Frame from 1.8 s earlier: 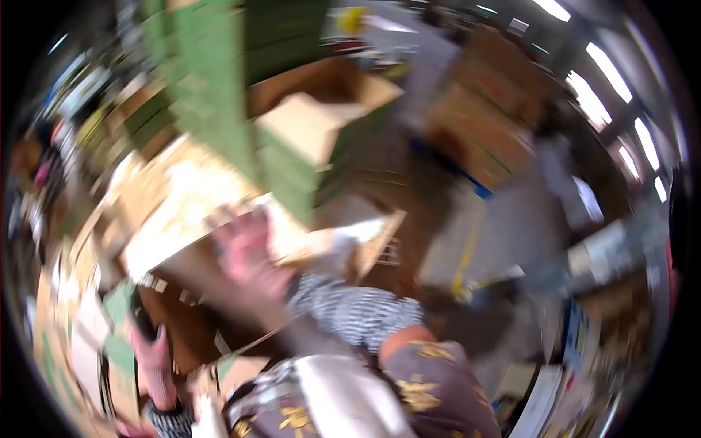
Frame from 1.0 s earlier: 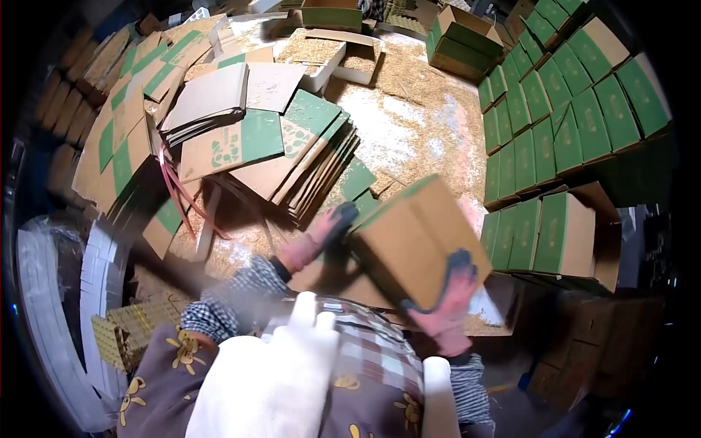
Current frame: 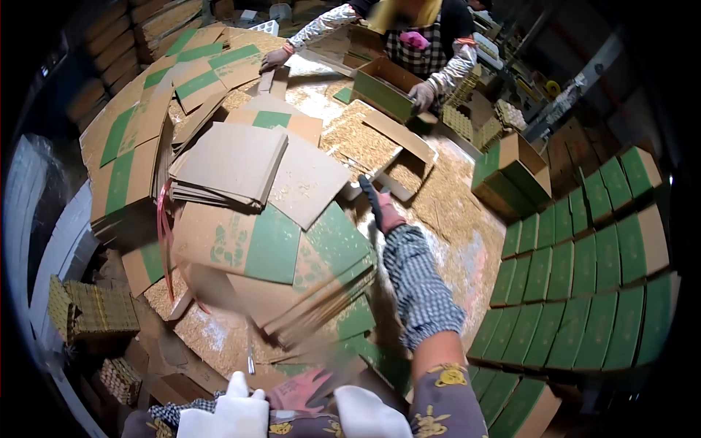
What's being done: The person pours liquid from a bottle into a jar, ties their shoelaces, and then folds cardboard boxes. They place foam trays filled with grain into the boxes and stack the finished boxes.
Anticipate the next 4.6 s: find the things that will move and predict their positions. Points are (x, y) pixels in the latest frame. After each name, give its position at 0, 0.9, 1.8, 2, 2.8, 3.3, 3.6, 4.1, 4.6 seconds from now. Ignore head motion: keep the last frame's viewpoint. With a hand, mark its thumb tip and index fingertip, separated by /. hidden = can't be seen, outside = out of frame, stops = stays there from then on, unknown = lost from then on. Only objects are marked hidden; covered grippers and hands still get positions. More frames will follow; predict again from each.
green and brown cardboard box: (334, 378) (381, 436) (378, 413) (383, 413) (380, 409) (375, 407) (383, 416) (400, 427) (506, 437)
white foam tray of grain: (356, 148) (447, 406) (371, 409) (372, 405) (372, 405) (372, 405) hidden hidden hidden
plain cardboard sheet: (230, 161) (230, 161) (245, 166) (254, 199) (311, 354) (377, 415) (390, 428) outside outside
left hand: (322, 404)/(324, 369) (346, 377)/(347, 351) (221, 193)/(226, 171) (222, 216)/(227, 201) (294, 365)/(310, 341) (341, 433)/(353, 429) (359, 437)/(383, 435) (343, 366)/(348, 356) outside/(437, 434)
right hand: (360, 205)/(372, 184) (503, 399)/(485, 380) (405, 405)/(427, 402) (401, 403)/(417, 395) (423, 425)/(433, 414) (421, 419)/(429, 410) (432, 423)/(432, 411) outside/(436, 434) outside

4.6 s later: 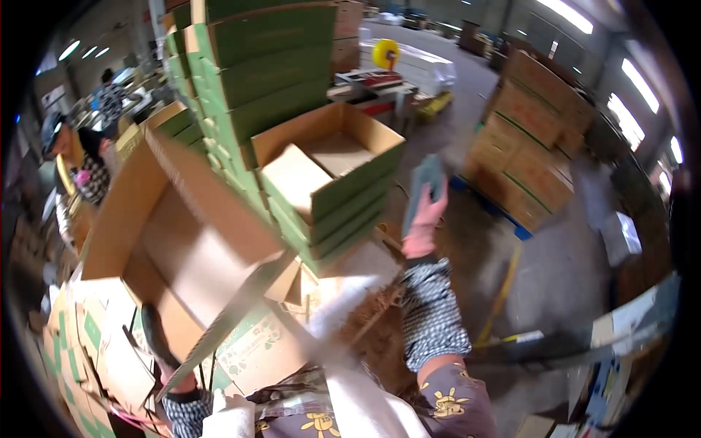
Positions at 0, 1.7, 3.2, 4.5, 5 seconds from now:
green and brown cardboard box: (181, 257) (335, 122) stops
green and brown cardboard box: (257, 350) (218, 346) (210, 358) (243, 350) (242, 345)
left hand: (175, 337)/(148, 317) (233, 415)/(224, 386) (190, 383)/(183, 369) (146, 400)/(135, 398) outside
right hand: (425, 179)/(428, 167) (263, 308)/(253, 297) (259, 394)/(223, 349) (253, 345)/(249, 318) (243, 347)/(237, 321)

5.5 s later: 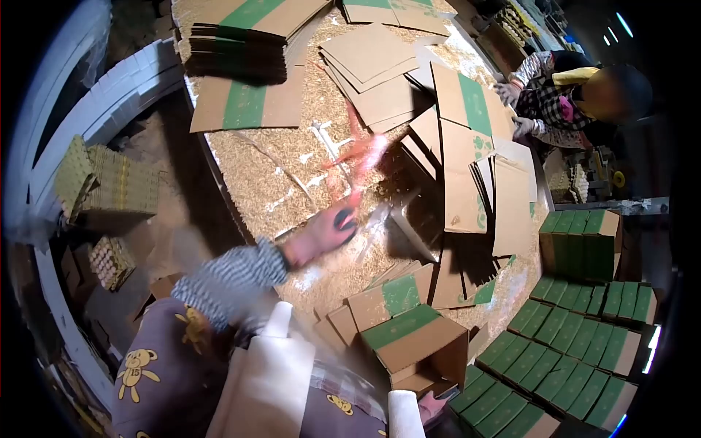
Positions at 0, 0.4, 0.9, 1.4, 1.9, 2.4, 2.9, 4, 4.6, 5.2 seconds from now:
green and brown cardboard box: (416, 350) (418, 344) (406, 344) (431, 349) (438, 380) (424, 358) (445, 390) (417, 324) (560, 415) outside
white foam tray of grain: (274, 175) (274, 175) (286, 176) (417, 336) (433, 351) (417, 352) hidden hidden hidden hidden
plain cardboard sheet: (478, 342) (478, 342) (478, 342) (478, 342) (478, 342) (477, 346) (418, 335) (416, 338) (416, 338) hidden
left hand: (352, 230)/(349, 219) (185, 410)/(182, 398) (258, 196)/(238, 181) (350, 355)/(375, 335) (458, 365)/(462, 328) (403, 341)/(422, 325) (431, 373)/(459, 368) (388, 305)/(401, 287) (532, 423)/(555, 401) (484, 334)/(490, 322)
right hand: (432, 390)/(454, 388) (439, 389)/(456, 385) (427, 387)/(447, 375) (430, 376)/(452, 360) (438, 387)/(465, 373) (469, 358)/(484, 361) (397, 363)/(401, 359) (416, 358)/(432, 352) outside (434, 408)/(432, 400)

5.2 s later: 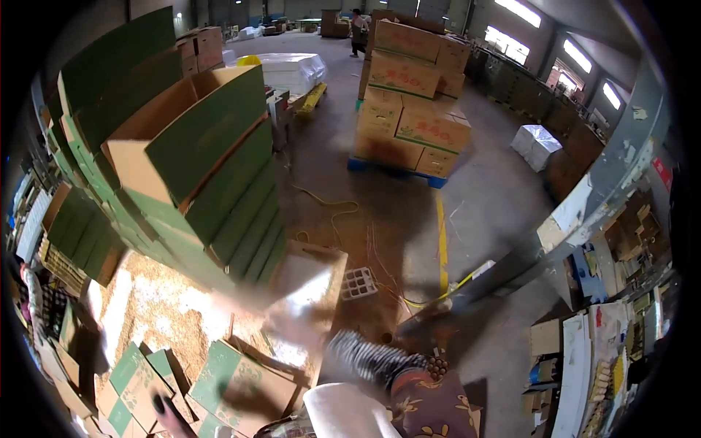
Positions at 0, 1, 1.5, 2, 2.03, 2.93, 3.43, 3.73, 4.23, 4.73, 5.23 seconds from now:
green and brown cardboard box: (241, 389) outside outside outside outside outside outside outside outside outside outside
white foam tray of grain: hidden hidden hidden outside outside outside outside outside outside (163, 433) (159, 432)
left hand: (160, 392)/(153, 384) outside outside outside outside outside outside outside unknown
right hand: (270, 318)/(275, 304) (233, 403)/(224, 380) (178, 412)/(169, 399) outside outside outside outside outside outside/(187, 435) (135, 406)/(136, 397) (139, 419)/(135, 403)

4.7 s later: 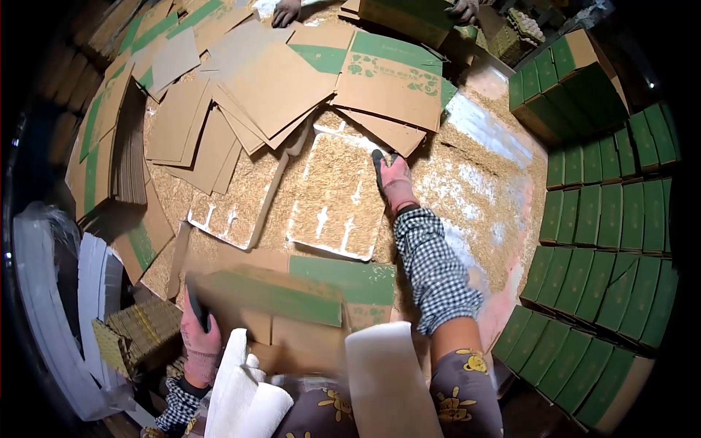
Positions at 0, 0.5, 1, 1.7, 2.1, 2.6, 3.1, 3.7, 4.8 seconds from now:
green and brown cardboard box: (268, 318) (274, 340) (291, 335) (287, 342) (344, 297) (306, 352) (332, 329) (327, 340) (335, 326)
white foam tray of grain: (337, 195) (360, 226) (394, 364) (280, 323) (329, 304) (314, 328) (314, 328) (314, 328) hidden
plain cardboard sheet: hidden hidden hidden hidden hidden (161, 133) (161, 133) (252, 288) (341, 342)
left hand: (208, 315)/(188, 280) (206, 326)/(202, 298) (230, 296)/(231, 269) (239, 276)/(241, 245) (164, 421)/(184, 410) unknown
right hand: (381, 158)/(392, 158) (388, 208)/(402, 183) (486, 385)/(471, 359) (342, 371)/(363, 328) (369, 332)/(400, 308) (334, 368)/(339, 352) (386, 370)/(403, 341) (402, 361)/(418, 339) (356, 352)/(403, 319)

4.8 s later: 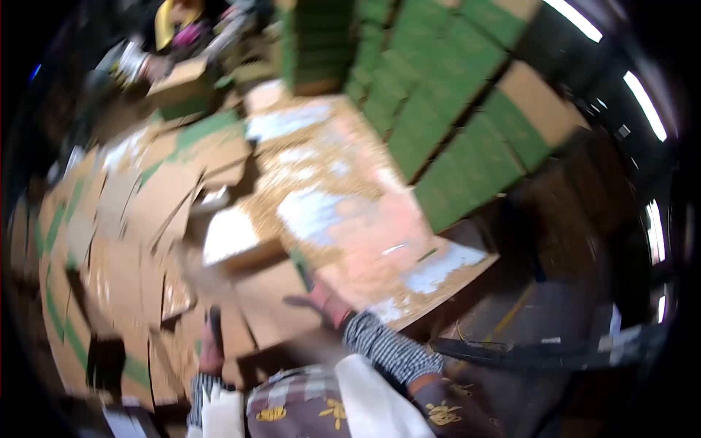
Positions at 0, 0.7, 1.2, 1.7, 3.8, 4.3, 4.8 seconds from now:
green and brown cardboard box: (261, 298) (565, 87) hidden hidden hidden hidden hidden
green and brown cardboard box: (217, 345) (217, 345) (217, 345) (217, 345) hidden (211, 336) (242, 312)
left hand: (226, 330)/(219, 310) (554, 76)/(525, 66) (561, 118)/(563, 102) (502, 139)/(511, 117) unknown
right hand: (287, 301)/(300, 258) (576, 141)/(566, 133) (509, 187)/(519, 187) (449, 258)/(457, 247) unknown

